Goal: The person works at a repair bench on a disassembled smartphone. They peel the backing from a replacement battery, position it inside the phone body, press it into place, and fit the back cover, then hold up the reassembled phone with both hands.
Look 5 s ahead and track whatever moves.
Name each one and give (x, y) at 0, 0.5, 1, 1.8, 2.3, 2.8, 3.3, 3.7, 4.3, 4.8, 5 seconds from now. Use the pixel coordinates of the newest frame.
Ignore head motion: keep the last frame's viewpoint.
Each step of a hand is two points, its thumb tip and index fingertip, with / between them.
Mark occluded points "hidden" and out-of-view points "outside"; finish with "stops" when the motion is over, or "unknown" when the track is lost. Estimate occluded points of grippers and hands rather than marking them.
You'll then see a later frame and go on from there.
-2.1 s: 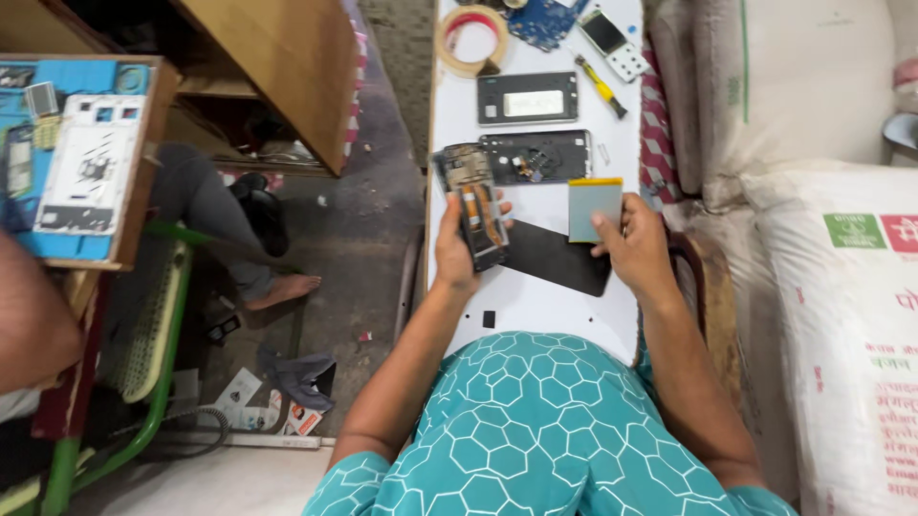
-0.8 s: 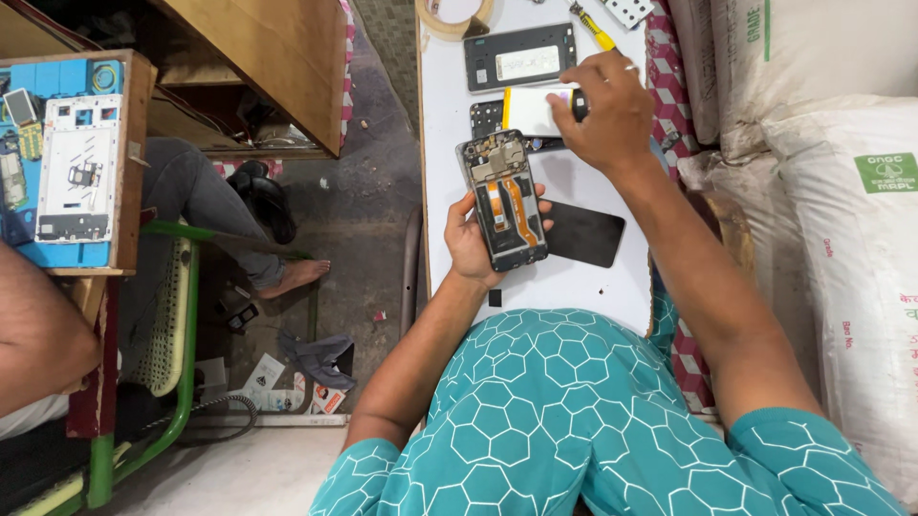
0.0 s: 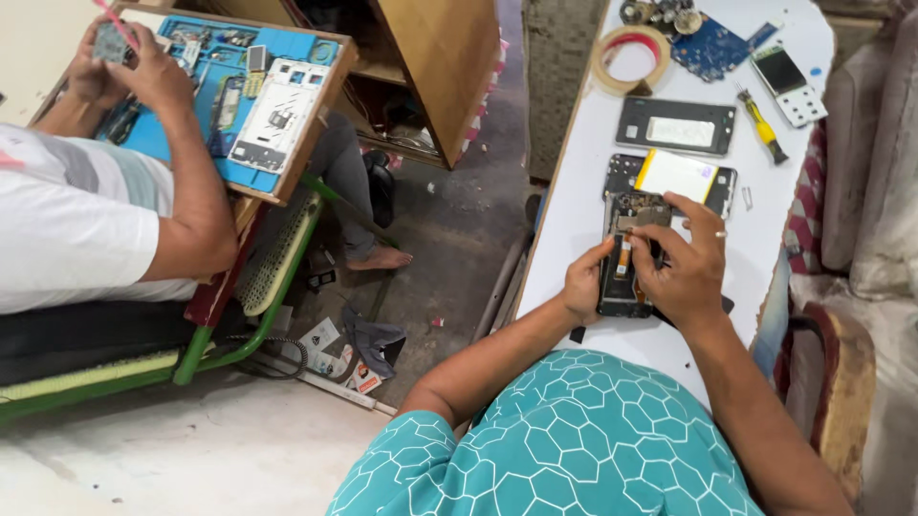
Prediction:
black and grey phone chassis: (633, 255) (644, 258) (643, 258) (640, 264) (634, 260) (629, 261) (625, 255) (638, 260) (694, 235) (772, 228) (779, 235)
display panel with orange flex cable: hidden hidden hidden hidden hidden hidden (579, 230) (595, 241) (610, 262) (616, 264) (618, 264)
left hand: (612, 232)/(651, 239) (623, 241)/(669, 249) (621, 240)/(662, 249) (615, 239)/(668, 261) (609, 231)/(648, 260) (604, 233)/(662, 250) (599, 243)/(648, 238) (625, 260)/(644, 233) (576, 227)/(640, 230) (567, 229)/(651, 234) (570, 227)/(653, 234)
right hand: (636, 240)/(641, 230) (648, 247)/(657, 241) (643, 246)/(648, 237) (640, 252)/(649, 247) (631, 270)/(639, 267) (652, 290)/(657, 287) (613, 324)/(664, 259) (621, 320)/(660, 259) (691, 304)/(708, 248) (789, 300)/(753, 244) (824, 306)/(764, 254)

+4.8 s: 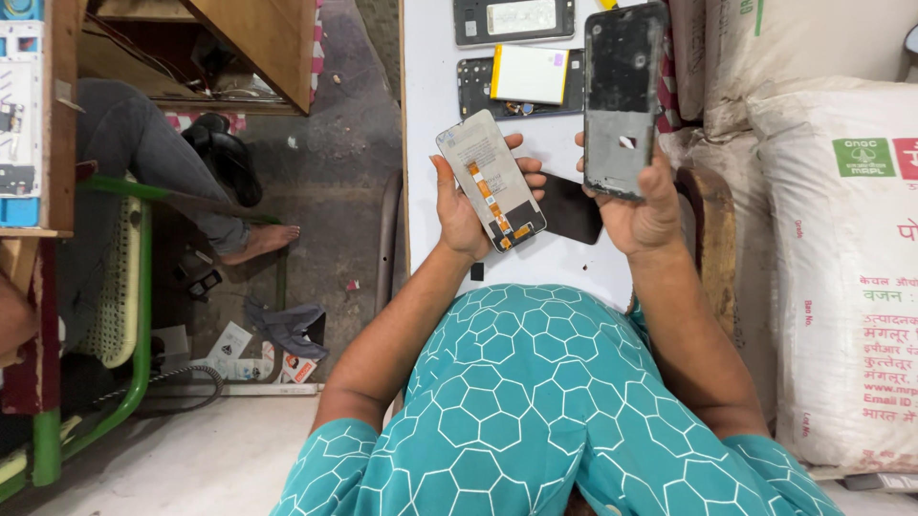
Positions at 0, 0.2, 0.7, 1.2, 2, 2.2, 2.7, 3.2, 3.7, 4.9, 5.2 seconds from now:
black and grey phone chassis: (624, 103) (632, 108) (614, 118) (615, 119) (618, 123) (619, 122) (621, 139) (617, 139) (602, 140) stops
display panel with orange flex cable: (491, 181) (493, 180) (496, 181) (495, 182) (492, 180) (490, 179) (488, 181) (487, 182) (490, 179) (474, 172) (469, 171)
left hand: (429, 158)/(517, 139) (433, 155)/(518, 137) (481, 160)/(524, 139) (474, 155)/(525, 139) (436, 151)/(522, 137) (424, 155)/(518, 137) (419, 159)/(515, 139) (437, 156)/(510, 135) (449, 156)/(513, 134) (392, 150)/(480, 120) (388, 151)/(474, 119)
right hand: (651, 176)/(611, 124) (681, 171)/(622, 131) (677, 173)/(593, 148) (668, 182)/(594, 140) (667, 185)/(597, 147) (671, 183)/(599, 148) (662, 195)/(603, 155) (658, 195)/(602, 157) (637, 193)/(592, 144) (636, 184)/(593, 137) (634, 184)/(593, 137)

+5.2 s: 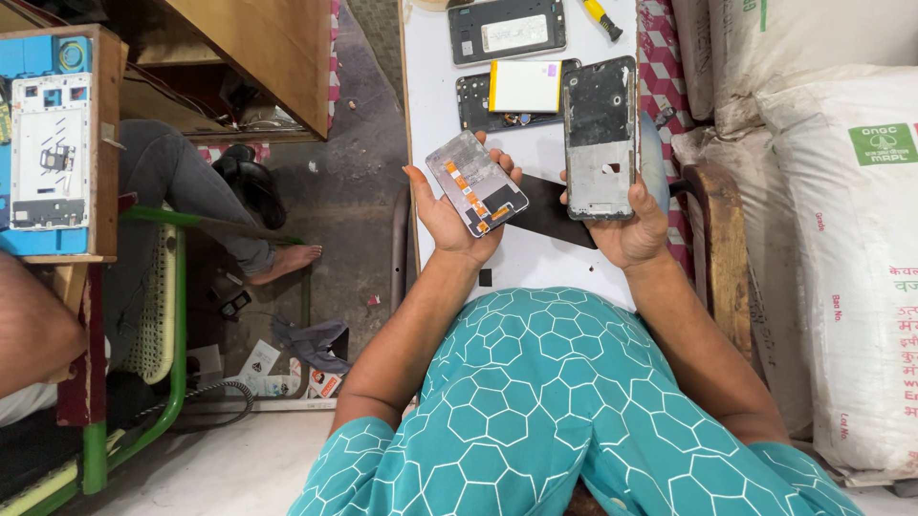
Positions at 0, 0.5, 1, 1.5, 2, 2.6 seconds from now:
display panel with orange flex cable: (476, 183) (488, 191) (490, 198) (495, 200) (500, 196) (506, 194)
left hand: (398, 169)/(479, 134) (427, 162)/(512, 128) (437, 173)/(524, 151) (442, 172)/(529, 157) (456, 164)/(535, 156) (471, 160)/(538, 158)

